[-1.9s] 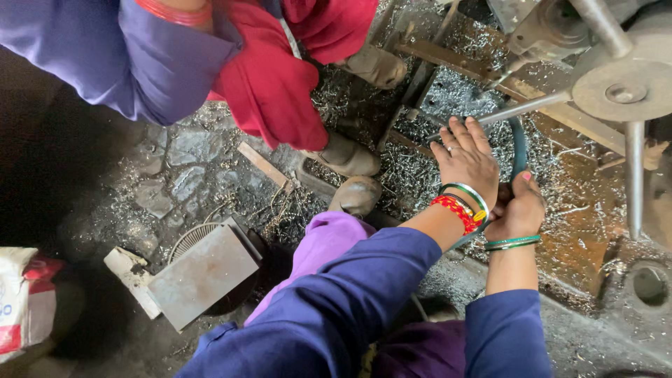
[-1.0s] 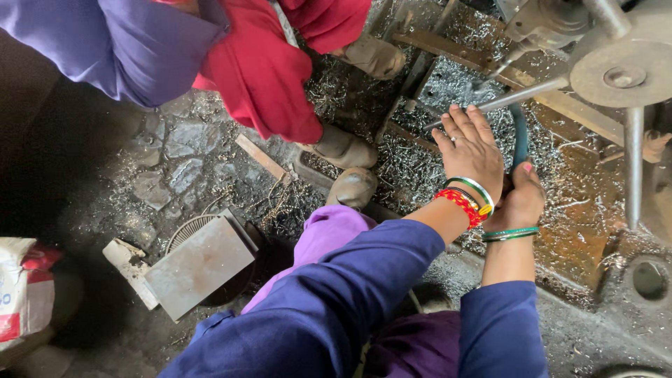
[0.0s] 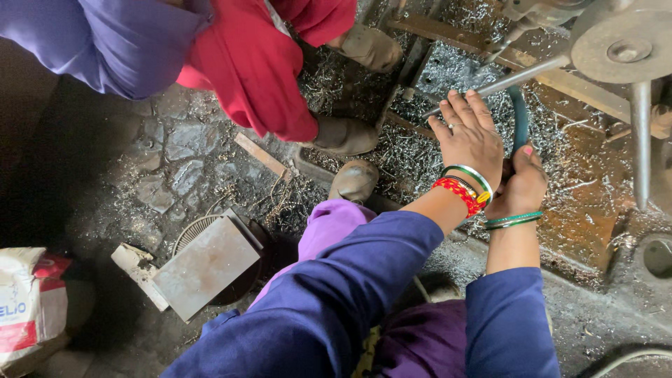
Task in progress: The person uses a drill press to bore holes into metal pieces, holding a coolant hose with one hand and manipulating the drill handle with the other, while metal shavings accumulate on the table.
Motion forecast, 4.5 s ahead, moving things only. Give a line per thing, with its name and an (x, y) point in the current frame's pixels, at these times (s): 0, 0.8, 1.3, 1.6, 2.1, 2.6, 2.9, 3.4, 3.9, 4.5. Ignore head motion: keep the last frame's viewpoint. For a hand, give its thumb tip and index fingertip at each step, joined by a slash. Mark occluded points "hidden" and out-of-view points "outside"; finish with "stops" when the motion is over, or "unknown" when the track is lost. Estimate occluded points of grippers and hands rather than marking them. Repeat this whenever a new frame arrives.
spoked metal drill press feed handle: (628, 50) (631, 52) (625, 60) (654, 166) (664, 167) (664, 169) (667, 171) outside outside outside
left hand: (484, 131)/(464, 89) (484, 137)/(468, 90) (483, 133)/(469, 89) (484, 124)/(474, 87) (484, 124)/(472, 85) (484, 125)/(472, 84) (485, 125)/(473, 84) (492, 128)/(477, 83) stops
right hand: (530, 144)/(515, 147) (528, 144)/(517, 149) (528, 141)/(516, 151) (532, 137)/(516, 143) (535, 136)/(517, 133) (534, 136)/(520, 126) (536, 135)/(519, 128) (537, 136)/(530, 121) stops

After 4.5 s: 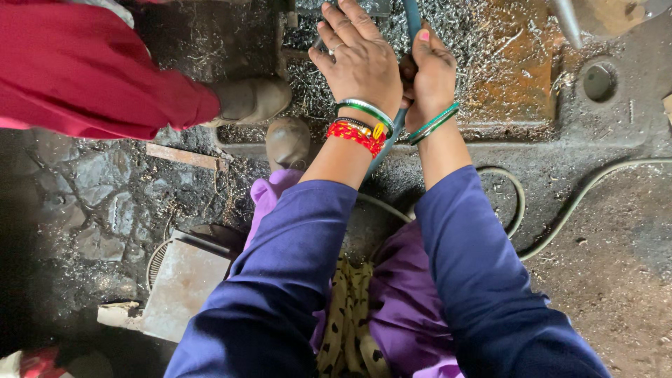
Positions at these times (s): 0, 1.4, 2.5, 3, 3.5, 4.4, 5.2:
spoked metal drill press feed handle: (568, 21) (567, 33) outside outside outside outside outside
right hand: (423, 30)/(410, 20) (425, 36)/(414, 23) (426, 36)/(410, 37) (427, 36)/(409, 30) stops

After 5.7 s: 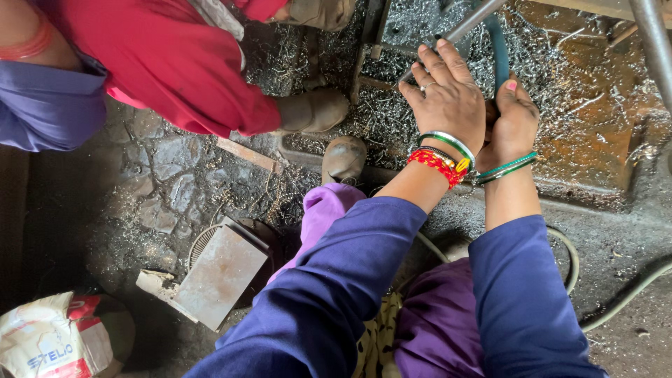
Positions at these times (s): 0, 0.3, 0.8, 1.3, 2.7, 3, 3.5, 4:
spoked metal drill press feed handle: (476, 18) (476, 17) (476, 17) (477, 14) (478, 15) (466, 24) (471, 19) (483, 4)

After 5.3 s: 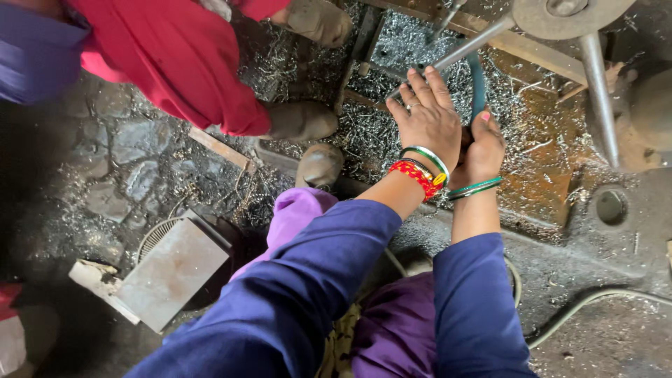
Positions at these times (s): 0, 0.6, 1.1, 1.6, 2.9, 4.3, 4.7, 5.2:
left hand: (442, 109)/(422, 66) (442, 114)/(418, 71) (449, 110)/(423, 73) (454, 112)/(425, 73) (448, 111)/(426, 73) (461, 109)/(427, 70) stops

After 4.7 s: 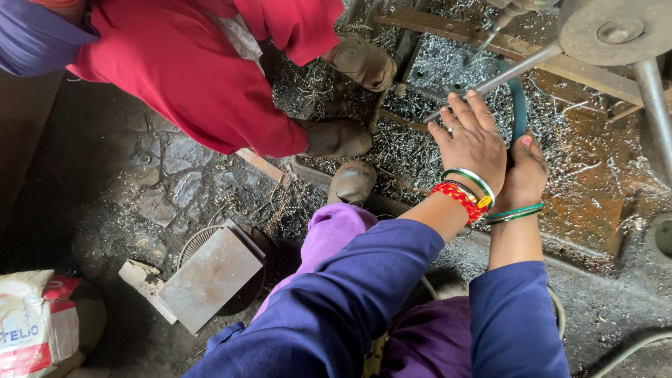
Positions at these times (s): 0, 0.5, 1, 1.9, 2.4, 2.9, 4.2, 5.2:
blue curved hose: (520, 110) (521, 111) (519, 111) (522, 111) (517, 114) (509, 119) (520, 115) (515, 118)
spoked metal drill press feed handle: (620, 30) (620, 31) (620, 31) (623, 33) (603, 36) (603, 50) (609, 46) (621, 48)
left hand: (498, 130)/(465, 90) (501, 129)/(466, 90) (500, 130)/(466, 90) (491, 129)/(468, 88) (482, 135)/(462, 89) (482, 141)/(466, 90) (482, 151)/(468, 102) (483, 142)/(467, 102)
right hand: (528, 136)/(516, 122) (527, 136)/(513, 125) (528, 136)/(512, 126) (525, 136)/(514, 124) (520, 132)/(509, 126) (513, 138)/(504, 126) (521, 138)/(514, 141) (523, 138)/(507, 131)

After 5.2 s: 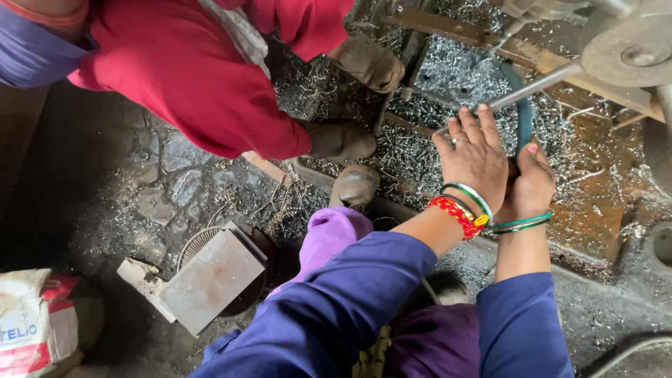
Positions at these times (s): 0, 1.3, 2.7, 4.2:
spoked metal drill press feed handle: (643, 55) (641, 50) (501, 105) (635, 47)
left hand: (492, 148)/(477, 105) (505, 141)/(476, 99) (514, 146)/(481, 100) (500, 142)/(486, 97)

